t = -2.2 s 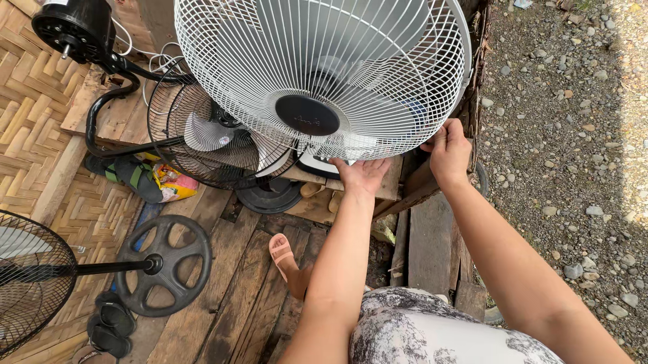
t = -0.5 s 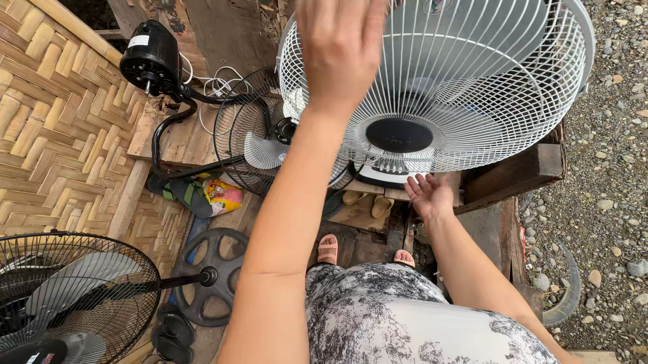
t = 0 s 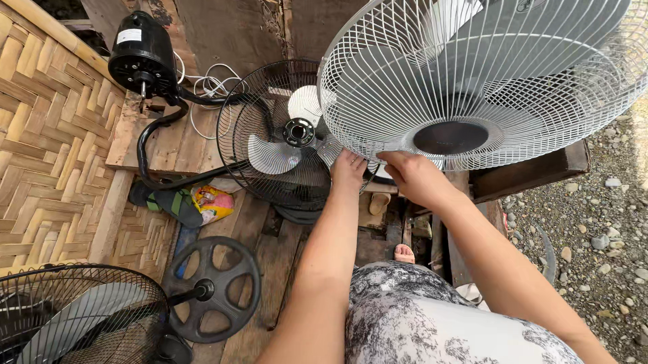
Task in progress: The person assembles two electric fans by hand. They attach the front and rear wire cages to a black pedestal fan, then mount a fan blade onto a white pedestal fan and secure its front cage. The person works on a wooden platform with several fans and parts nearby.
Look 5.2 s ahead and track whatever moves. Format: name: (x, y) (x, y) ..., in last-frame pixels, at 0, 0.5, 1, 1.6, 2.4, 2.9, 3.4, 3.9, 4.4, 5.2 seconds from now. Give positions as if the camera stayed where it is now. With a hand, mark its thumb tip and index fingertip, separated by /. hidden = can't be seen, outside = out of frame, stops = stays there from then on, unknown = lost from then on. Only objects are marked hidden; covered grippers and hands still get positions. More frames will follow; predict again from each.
white desk fan: (476, 86) (482, 76) (473, 69) (442, 75) (428, 71) stops
black wire rear fan guard: (297, 131) (297, 131) (297, 131) (297, 131) (297, 131) (297, 131) (297, 131) (297, 131) (294, 90) (218, 96)
left hand: (345, 149)/(351, 149) (355, 149)/(359, 148) (362, 157)/(364, 159) (353, 160)/(353, 153) (328, 175)/(335, 169) (308, 200)/(318, 193) (278, 191)/(287, 186) (269, 184)/(280, 182) (252, 182)/(261, 182) (147, 120)/(164, 122)
right hand: (388, 170)/(381, 156) (447, 114)/(452, 62) (477, 129)/(483, 78) (581, 100)/outside (434, 195)/(457, 137) (339, 234)/(314, 211) (318, 215)/(306, 184) (340, 169)/(346, 170) (341, 160)/(336, 161) (300, 181)/(299, 175)

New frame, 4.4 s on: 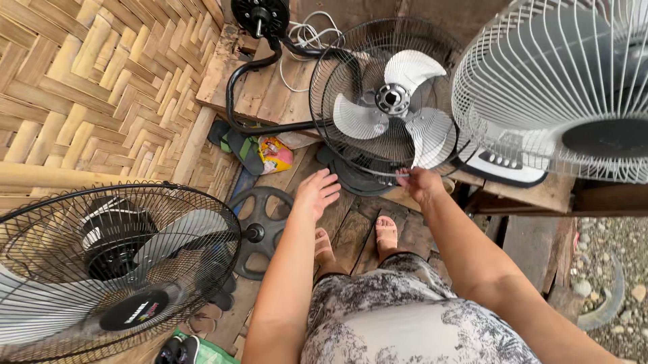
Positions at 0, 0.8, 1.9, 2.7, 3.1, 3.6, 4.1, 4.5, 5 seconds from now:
black wire rear fan guard: (391, 99) (336, 98) (269, 36) (272, 25) (271, 25) (274, 31) (271, 26) (270, 25) (267, 16)
left hand: (320, 180)/(326, 179) (245, 100)/(257, 104) (213, 102)/(212, 110) (212, 71)/(204, 94) (214, 66)/(202, 96) (220, 59)/(206, 94) (213, 46)/(209, 90) (239, 43)/(250, 67) (280, 33)/(273, 58)
right hand: (409, 175)/(403, 175) (368, 191)/(368, 183) (377, 12)/outside (376, 35)/(373, 16) (374, 34)/(371, 13) (381, 43)/(378, 18) (379, 30)/(388, 14) (376, 25)/(386, 10) (373, 19)/(383, 3)

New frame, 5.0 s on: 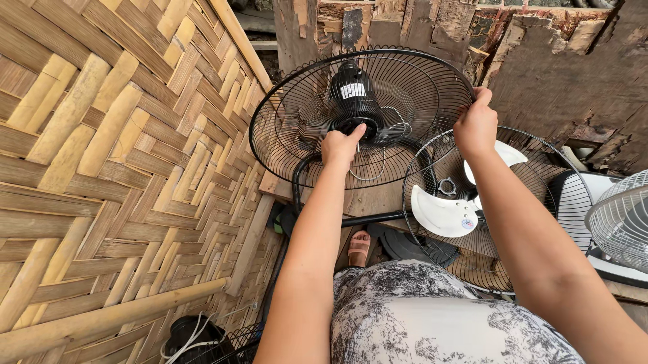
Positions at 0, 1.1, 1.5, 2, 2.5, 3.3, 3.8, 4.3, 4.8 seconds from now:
black wire rear fan guard: (360, 119) (340, 116) (350, 118) (356, 117) (364, 123) (372, 118) stops
black plastic guard lock nut: (447, 186) (447, 186) (444, 176) (456, 157) (373, 143) (363, 134) stops
left hand: (364, 127)/(354, 150) (354, 128)/(342, 147) (360, 130)/(344, 151) (363, 126)/(349, 148) (345, 130)/(357, 142) (339, 128)/(357, 137) (335, 128)/(352, 134) stops
right hand: (465, 108)/(477, 93) (439, 199)/(444, 189) (435, 198)/(435, 176) (443, 172)/(451, 157) (363, 158)/(379, 140) (357, 143)/(381, 131) (358, 136)/(382, 131) (370, 130)/(373, 135) (369, 130)/(383, 137)

